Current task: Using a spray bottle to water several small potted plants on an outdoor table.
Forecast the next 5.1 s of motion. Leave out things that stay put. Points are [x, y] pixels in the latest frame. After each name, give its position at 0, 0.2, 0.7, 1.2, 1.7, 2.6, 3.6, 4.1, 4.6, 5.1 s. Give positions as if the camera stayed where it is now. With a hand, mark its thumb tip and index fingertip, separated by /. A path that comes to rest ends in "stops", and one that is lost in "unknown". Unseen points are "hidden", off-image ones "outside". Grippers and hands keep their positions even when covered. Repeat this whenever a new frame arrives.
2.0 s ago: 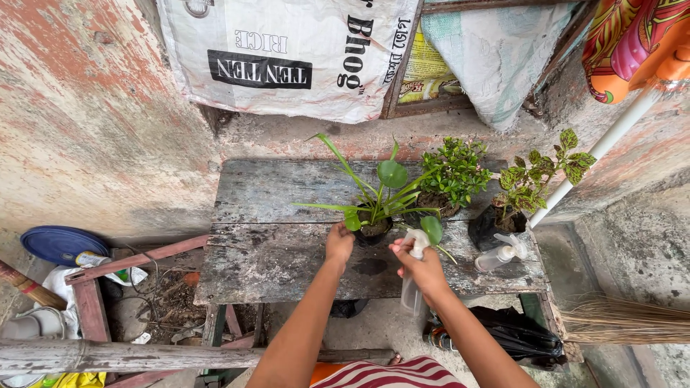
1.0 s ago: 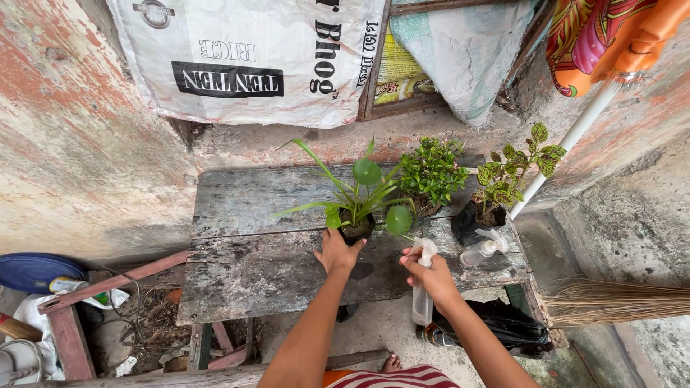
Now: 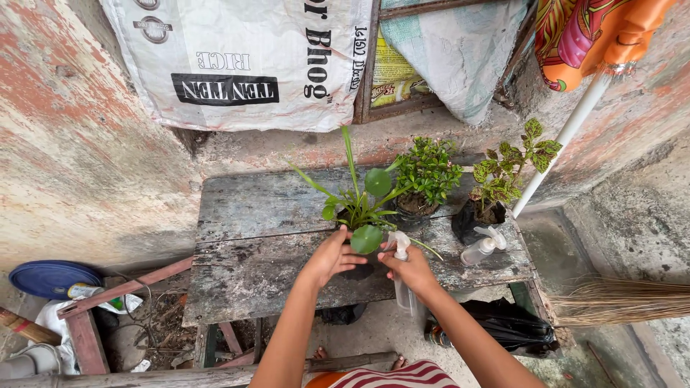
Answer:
left hand: [344, 228]/[348, 237] [347, 215]/[369, 221] [338, 199]/[361, 205] [336, 197]/[359, 204] [333, 195]/[358, 203] [335, 194]/[360, 203] [337, 196]/[359, 203] [337, 196]/[359, 204] [335, 198]/[357, 207] [337, 212]/[354, 224]
right hand: [381, 257]/[381, 249] [379, 258]/[378, 255] [375, 250]/[381, 257] [375, 247]/[378, 254] [376, 246]/[381, 252] [369, 247]/[378, 258] [366, 250]/[370, 255] [369, 250]/[373, 256] [370, 247]/[374, 253] [376, 247]/[378, 249]

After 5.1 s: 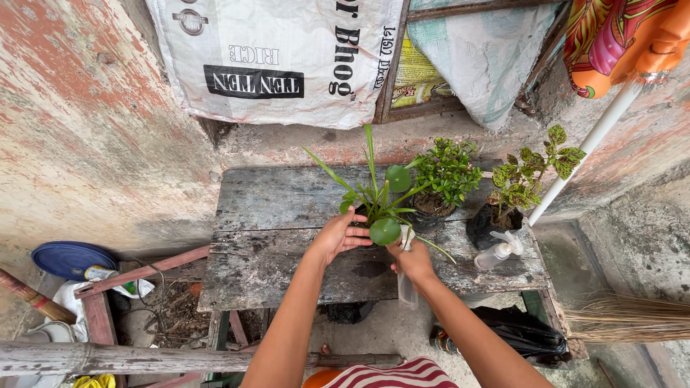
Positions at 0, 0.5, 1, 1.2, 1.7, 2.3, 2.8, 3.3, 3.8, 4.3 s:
left hand: [350, 206]/[367, 219] [360, 236]/[356, 240] [380, 231]/[351, 239] [383, 234]/[355, 240] [369, 231]/[356, 234] [358, 233]/[345, 230] [373, 238]/[369, 236] [377, 243]/[375, 235] stops

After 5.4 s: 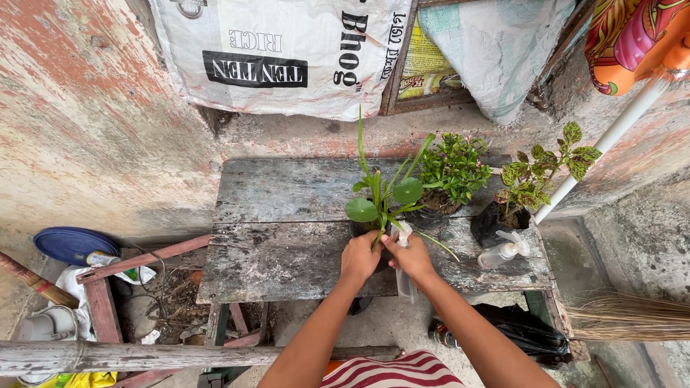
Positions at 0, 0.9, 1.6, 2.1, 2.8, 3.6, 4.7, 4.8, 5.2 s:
left hand: [380, 242]/[382, 235] [379, 241]/[378, 234] [383, 244]/[351, 216] [379, 246]/[352, 215] [377, 246]/[353, 214] [378, 244]/[355, 215] [378, 241]/[358, 214] [379, 241]/[358, 217] [386, 243]/[354, 219]

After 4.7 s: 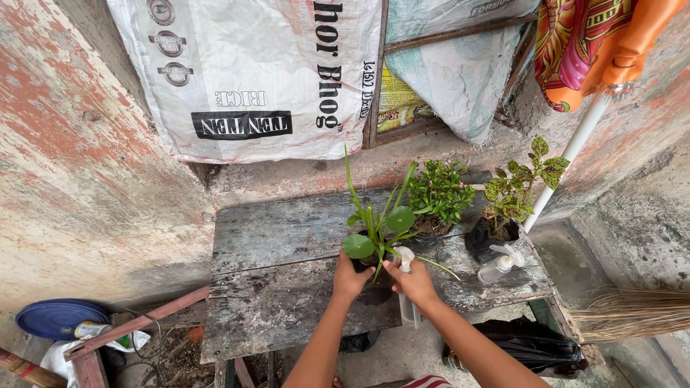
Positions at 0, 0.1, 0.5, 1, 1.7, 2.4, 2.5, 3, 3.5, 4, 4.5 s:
left hand: [374, 269]/[351, 246] [374, 269]/[351, 248] [381, 270]/[347, 251] [375, 268]/[358, 254] [378, 271]/[344, 233] [373, 271]/[358, 255] [371, 271]/[354, 253] [370, 274]/[345, 243] stops

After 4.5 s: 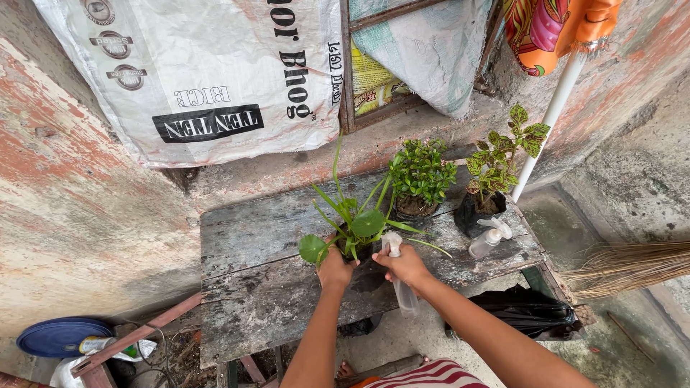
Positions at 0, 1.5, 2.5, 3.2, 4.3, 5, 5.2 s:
clear plastic spray bottle: [400, 274] [402, 274] [414, 272] [406, 275] [391, 280] [404, 266] [404, 266]
left hand: [358, 263]/[331, 234] [356, 261]/[332, 233] [316, 225]/[327, 219] [292, 214]/[316, 201] [292, 209]/[321, 196] [299, 201]/[321, 194] [303, 200]/[324, 192]
right hand: [373, 255]/[382, 258] [378, 260]/[380, 258] [388, 246]/[393, 252] [378, 257]/[375, 249] [358, 265]/[361, 263] [376, 240]/[380, 244] [378, 239]/[381, 246]

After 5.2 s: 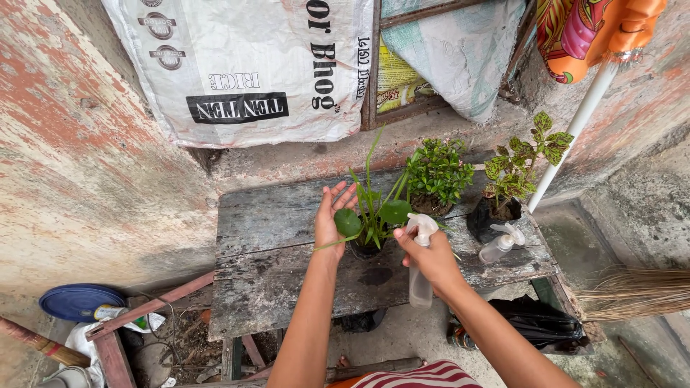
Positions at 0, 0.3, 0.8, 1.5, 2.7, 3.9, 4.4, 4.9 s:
clear plastic spray bottle: [420, 262] [419, 265] [423, 266] [408, 279] [394, 281] [423, 272] [417, 267] [409, 258]
left hand: [325, 188]/[345, 183] [326, 186]/[346, 182] [324, 189]/[343, 184] [319, 190]/[341, 184] [321, 191]/[340, 185] [315, 194]/[336, 190] [324, 187]/[347, 187] [365, 191]/[364, 185]
right hand: [397, 232]/[399, 240] [392, 238]/[397, 245] [396, 240]/[401, 248] [375, 260]/[383, 265] [359, 272]/[362, 266] [396, 248]/[401, 252] [392, 244]/[393, 246] [385, 233]/[383, 231]

